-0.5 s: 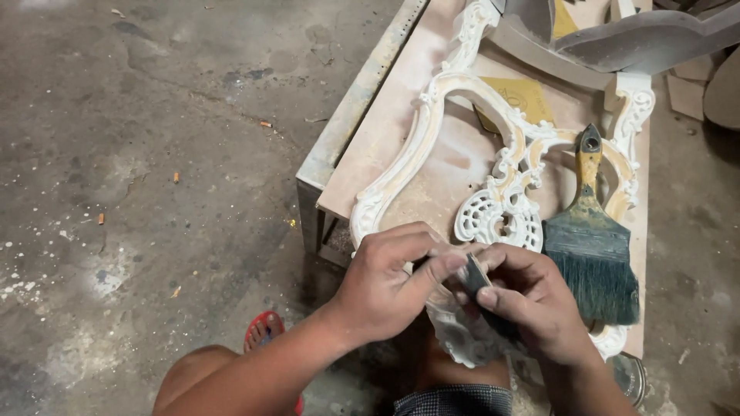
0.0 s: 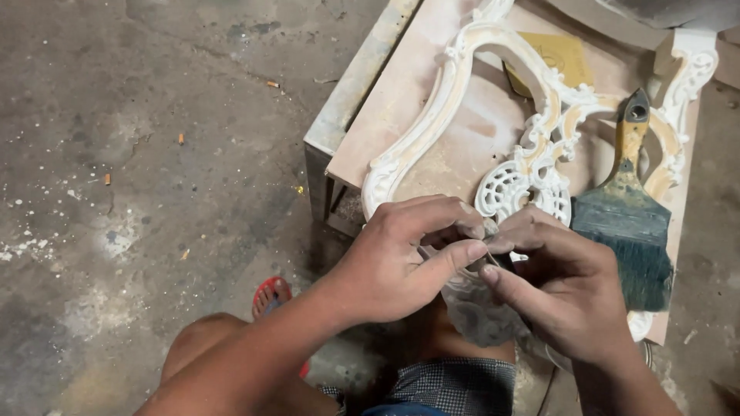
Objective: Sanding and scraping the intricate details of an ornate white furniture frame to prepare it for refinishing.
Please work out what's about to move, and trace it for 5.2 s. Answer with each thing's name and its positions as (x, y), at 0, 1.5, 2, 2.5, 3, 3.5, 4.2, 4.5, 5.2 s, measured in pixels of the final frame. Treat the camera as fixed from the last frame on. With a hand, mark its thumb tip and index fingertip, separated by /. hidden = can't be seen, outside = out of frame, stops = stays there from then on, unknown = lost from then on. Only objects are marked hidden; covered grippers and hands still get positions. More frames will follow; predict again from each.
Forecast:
small folded piece of dark sandpaper: (484, 261) (422, 243) (429, 249) (440, 256) (455, 229) (444, 231) hidden hidden hidden
left hand: (480, 245)/(480, 229) (404, 166)/(395, 154) (397, 168)/(391, 149) stops
right hand: (483, 271)/(486, 253) (416, 258)/(411, 240) (420, 264)/(419, 245) (435, 278)/(425, 255) (486, 258)/(447, 233) (455, 234)/(430, 223) (444, 252)/(464, 254) (442, 242)/(475, 250) (460, 243)/(478, 250)

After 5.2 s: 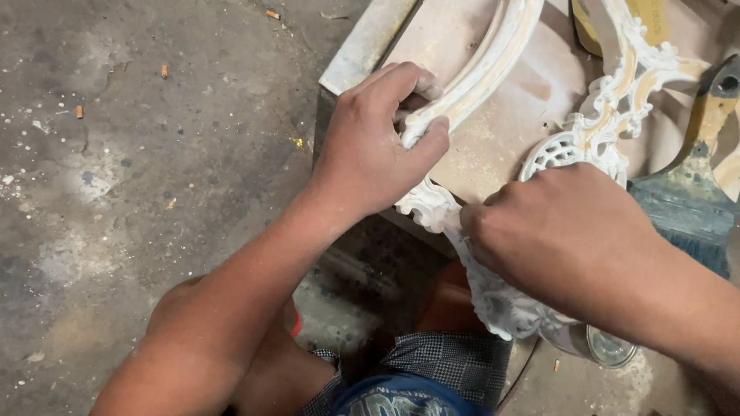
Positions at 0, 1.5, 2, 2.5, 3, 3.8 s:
left hand: (436, 124)/(434, 102) (443, 121)/(435, 96) (442, 121)/(435, 94) (444, 118)/(438, 91) (443, 119)/(436, 92) (442, 110)/(439, 76)
right hand: (500, 226)/(520, 236) (460, 211)/(521, 241) (474, 210)/(514, 232) (494, 216)/(526, 242) (495, 219)/(517, 247) (493, 175)/(547, 176)

